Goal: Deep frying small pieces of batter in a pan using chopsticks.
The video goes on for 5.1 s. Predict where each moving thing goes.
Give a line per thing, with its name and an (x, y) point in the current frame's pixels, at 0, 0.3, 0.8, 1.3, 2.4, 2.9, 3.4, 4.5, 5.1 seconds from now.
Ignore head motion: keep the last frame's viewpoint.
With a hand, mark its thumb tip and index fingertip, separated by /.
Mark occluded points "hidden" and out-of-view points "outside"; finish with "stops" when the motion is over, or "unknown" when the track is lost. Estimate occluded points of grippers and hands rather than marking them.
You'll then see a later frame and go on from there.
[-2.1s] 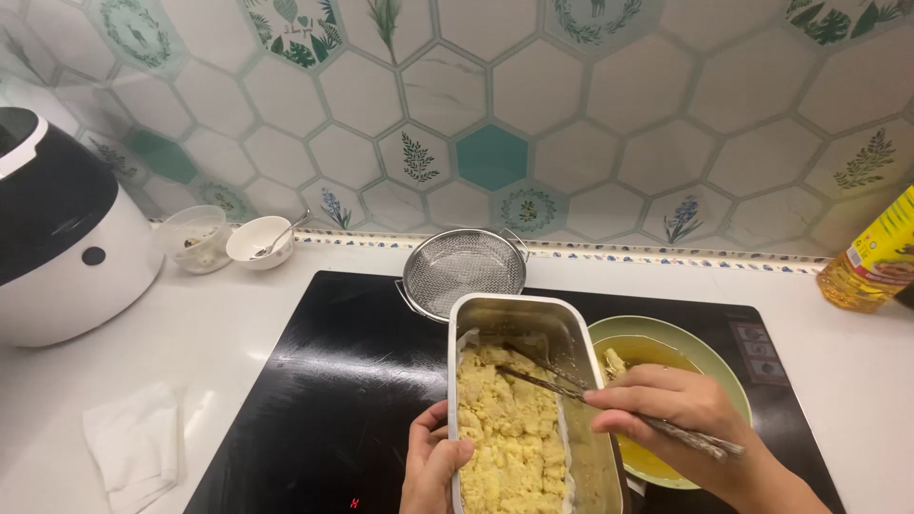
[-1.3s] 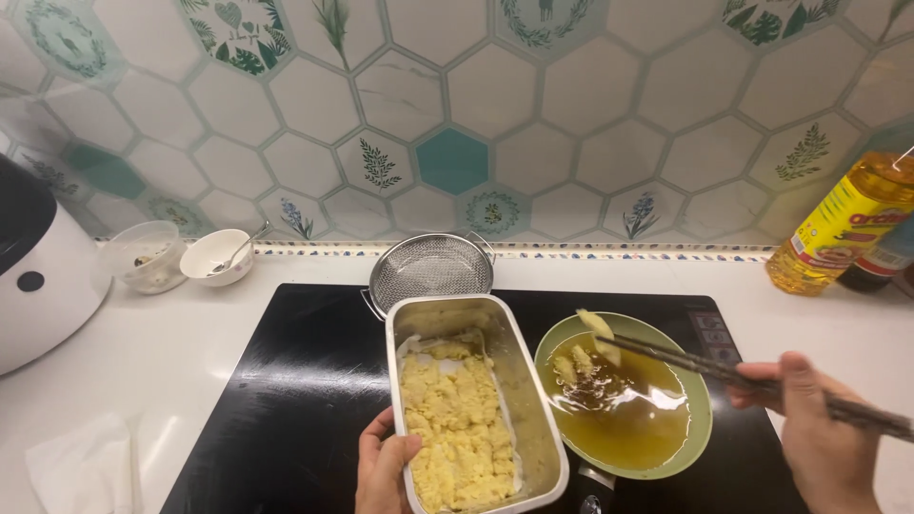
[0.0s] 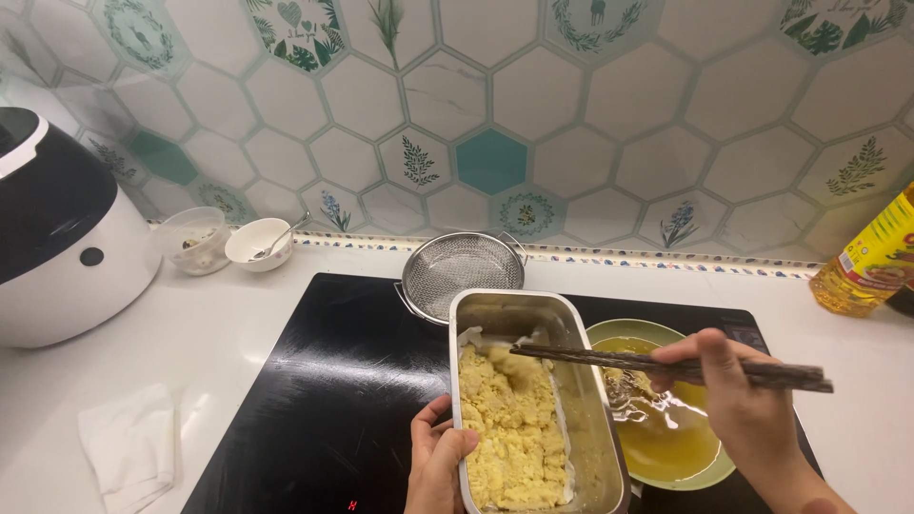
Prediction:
rectangular metal container: (533, 404) (530, 404) (515, 393) (465, 389) (507, 386) (472, 391) (507, 395) (517, 392) (520, 389)
pair of long dark chopsticks: (671, 367) (653, 387) (679, 380) (756, 443) (643, 397) (792, 398) (740, 391) (642, 403) (632, 433)
small yellow battered piece: hidden hidden (509, 367) (610, 411) hidden hidden hidden hidden hidden
small yellow battered piece: hidden hidden hidden hidden (488, 352) (628, 362) hidden hidden hidden
left hand: (470, 424)/(451, 400) (466, 423)/(450, 402) (453, 416)/(437, 397) (409, 413)/(394, 403) (452, 411)/(417, 400) (420, 425)/(390, 412) (450, 430)/(417, 409) (460, 423)/(428, 408) (464, 421)/(428, 404)
right hand: (708, 337)/(662, 358) (649, 386)/(638, 374) (742, 340)/(684, 371) (783, 423)/(759, 429) (688, 375)/(642, 389) (848, 363)/(795, 387) (812, 370)/(762, 379) (657, 389)/(633, 383) (613, 425)/(610, 407)

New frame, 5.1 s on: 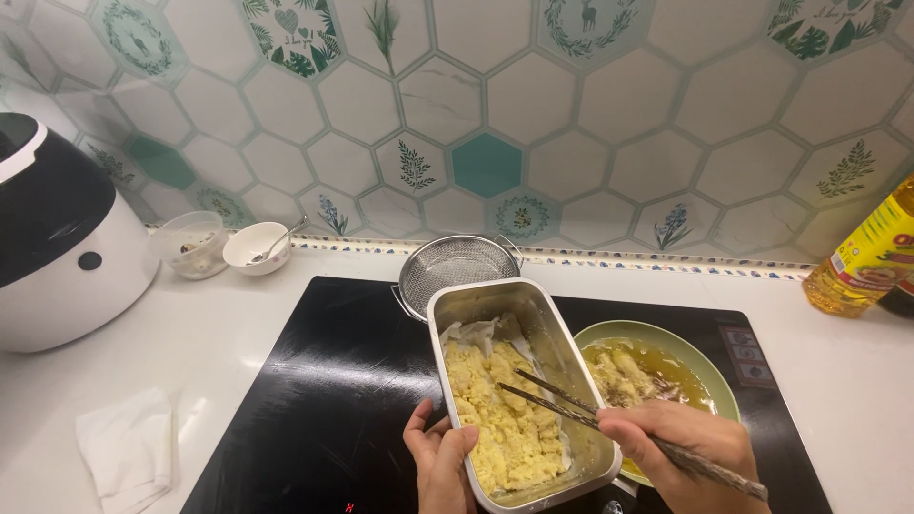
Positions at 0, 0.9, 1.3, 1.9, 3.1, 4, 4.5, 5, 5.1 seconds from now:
rectangular metal container: (520, 393) (494, 392) (496, 393) (532, 399) (527, 398) stops
pair of long dark chopsticks: (631, 435) (790, 395) (785, 398) (648, 390) (663, 420) (684, 384) (645, 423) (673, 379) (673, 383)
small yellow battered piece: hidden hidden hidden hidden hidden (528, 338) (507, 355) stops
left hand: (464, 425)/(428, 408) (440, 423)/(411, 411) (440, 421)/(411, 410) (470, 437)/(434, 402) (471, 419)/(438, 408) (465, 409)/(439, 405) (472, 413)/(444, 402) (465, 422)/(436, 408) (463, 417)/(433, 411)
right hand: (612, 427)/(609, 410) (837, 367)/(790, 383) (776, 381)/(766, 382) (631, 388)/(625, 374) (644, 420)/(636, 401) (739, 355)/(684, 367) (627, 419)/(620, 409) (724, 348)/(673, 367) (725, 348)/(670, 374)

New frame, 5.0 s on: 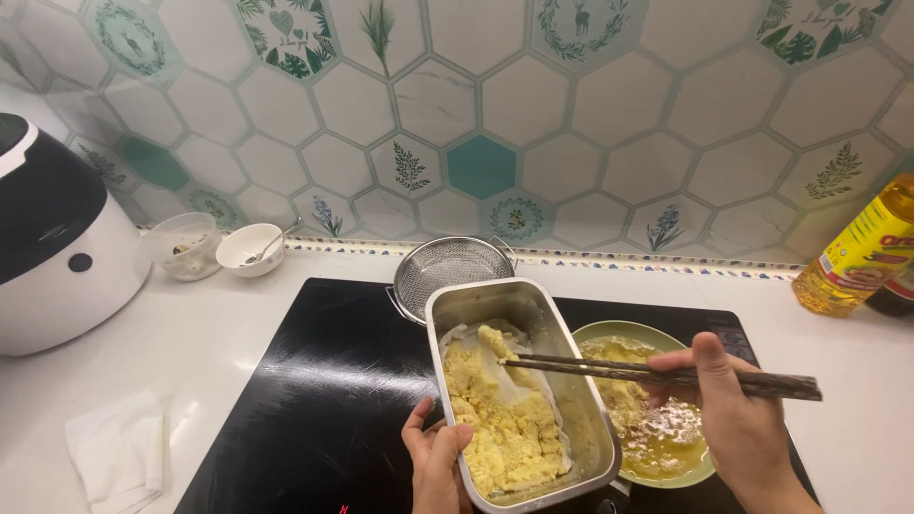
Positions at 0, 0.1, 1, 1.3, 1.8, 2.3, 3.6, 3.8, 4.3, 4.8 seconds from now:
rectangular metal container: (520, 394) (517, 396) (496, 394) (526, 395) (520, 395) (526, 396) (503, 394) (530, 397) (555, 402) (528, 395)
pair of long dark chopsticks: (663, 376) (663, 379) (731, 381) (625, 411) (652, 425) (672, 413) (781, 385) (709, 420) (632, 417) (725, 398)
left hand: (458, 421)/(430, 407) (457, 416)/(427, 411) (437, 431)/(412, 407) (461, 435)/(431, 405) (461, 429)/(430, 403) (467, 427)/(432, 405) (447, 433)/(413, 407) (468, 434)/(433, 401) (496, 449)/(449, 406) (470, 425)/(441, 407)
right hand: (712, 344)/(663, 364) (713, 344)/(660, 370) (824, 356)/(760, 374) (625, 400)/(604, 396) (657, 407)/(632, 413) (652, 398)/(639, 391) (878, 371)/(818, 388) (733, 398)/(696, 399) (629, 402)/(610, 404) (750, 369)/(710, 384)

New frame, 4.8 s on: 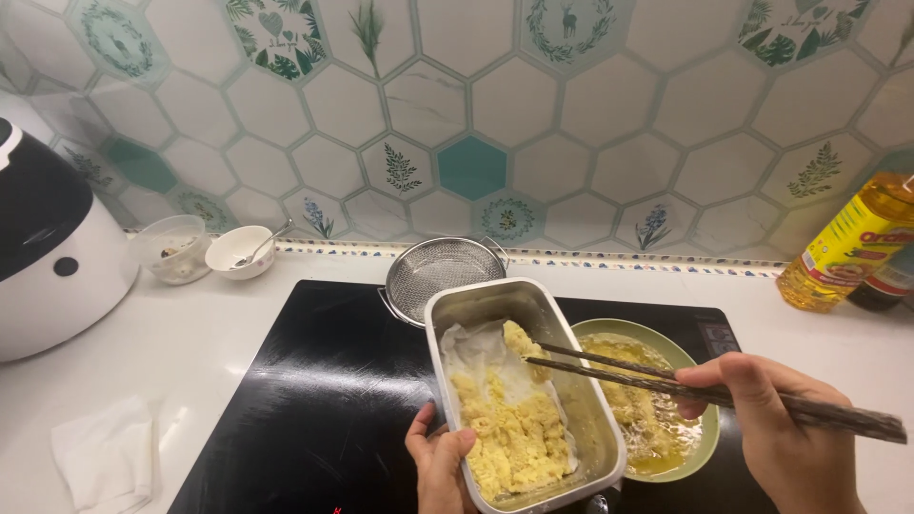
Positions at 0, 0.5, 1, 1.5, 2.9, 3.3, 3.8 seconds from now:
rectangular metal container: (521, 394) (526, 388) (470, 384) (507, 391) (512, 389) (466, 385) (496, 390)
pair of long dark chopsticks: (711, 391) (747, 393) (813, 415) (734, 397) (761, 351) (771, 393) (795, 355)
small yellow battered piece: (523, 347) (538, 352) (659, 377) hidden hidden hidden hidden
small yellow battered piece: hidden hidden hidden hidden (572, 311) (654, 359) hidden
left hand: (464, 424)/(434, 408) (467, 416)/(437, 403) (421, 420)/(394, 409) (448, 429)/(420, 406) (457, 421)/(429, 405) (417, 417)/(389, 413) (442, 428)/(412, 407)
right hand: (733, 362)/(697, 378) (799, 360)/(744, 384) (831, 378)/(804, 397) (844, 373)/(784, 392) (871, 317)/(790, 353) (758, 375)/(758, 386) (844, 341)/(815, 352)

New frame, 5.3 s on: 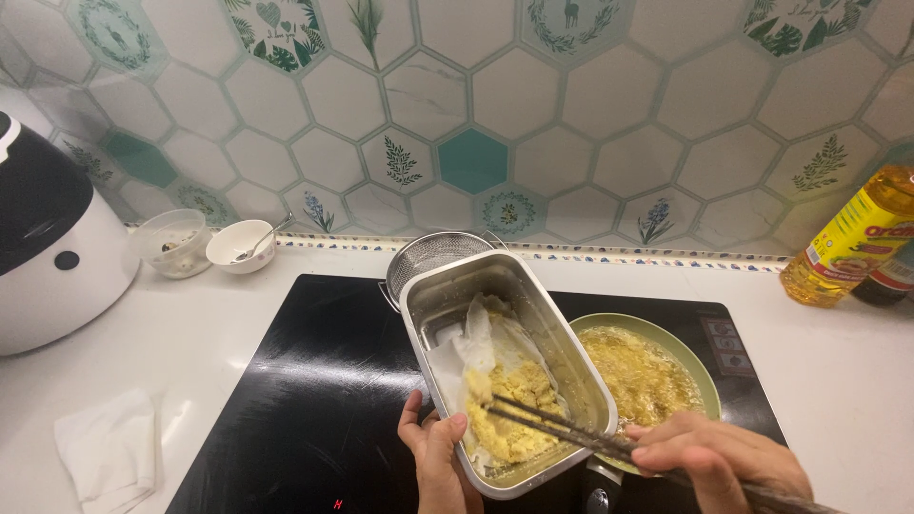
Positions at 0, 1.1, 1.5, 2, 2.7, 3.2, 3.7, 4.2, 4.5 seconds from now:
rectangular metal container: (506, 373) (460, 373) (493, 375) (522, 378) (514, 374) (482, 370) (460, 362) (464, 366) (467, 367)
pair of long dark chopsticks: (657, 460) (753, 429) (763, 380) (643, 458) (632, 465) (783, 389) (819, 442) (792, 429) (790, 416)
small yellow battered piece: (478, 388) (619, 425) hidden hidden hidden hidden hidden hidden hidden
small yellow battered piece: hidden hidden hidden hidden hidden (597, 312) (673, 416) hidden hidden
left hand: (453, 412)/(415, 401) (413, 407)/(381, 410) (442, 418)/(406, 399) (470, 420)/(417, 395) (462, 412)/(423, 400) (440, 413)/(402, 402) (422, 407)/(386, 400) (425, 409)/(389, 406) (427, 410)/(393, 403)
right hand: (695, 452)/(650, 470) (746, 399)/(732, 414) (863, 359)/(811, 382) (624, 451)/(618, 445) (676, 469)/(651, 473) (891, 387)/(810, 400) (827, 406)/(807, 431) (780, 397)/(773, 412) (775, 392)/(772, 402)

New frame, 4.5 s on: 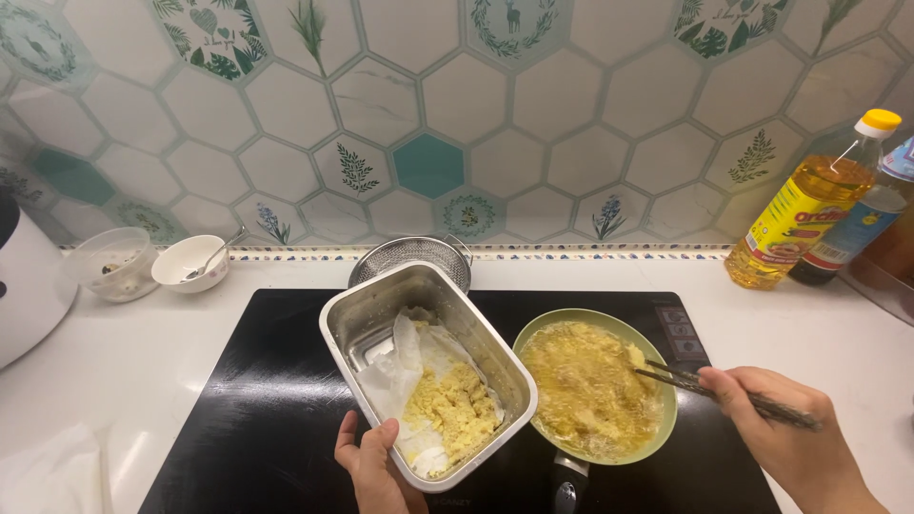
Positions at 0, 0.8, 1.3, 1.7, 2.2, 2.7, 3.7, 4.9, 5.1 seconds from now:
rectangular metal container: (427, 376) (432, 378) (465, 383) (477, 384) (492, 382) (467, 371) (407, 374) (479, 386) (443, 380)
pair of long dark chopsticks: (728, 394) (696, 430) (736, 375) (682, 399) (637, 435) (637, 435) (767, 396) (674, 412) (694, 370)
small yellow battered piece: hidden hidden hidden hidden hidden hidden hidden (489, 426) (526, 360)
left hand: (387, 423)/(355, 419) (389, 420)/(359, 420) (418, 434)/(378, 415) (428, 440)/(384, 411) (439, 438)/(385, 398) (423, 427)/(378, 404) (375, 425)/(339, 423) (429, 437)/(382, 406) (399, 430)/(354, 414)
right hand: (714, 373)/(713, 383) (685, 401)/(677, 413) (788, 350)/(762, 372) (726, 393)/(691, 406) (606, 463)/(600, 442) (637, 414)/(617, 434) (762, 365)/(747, 377) (682, 399)/(657, 426) (777, 349)/(716, 377)

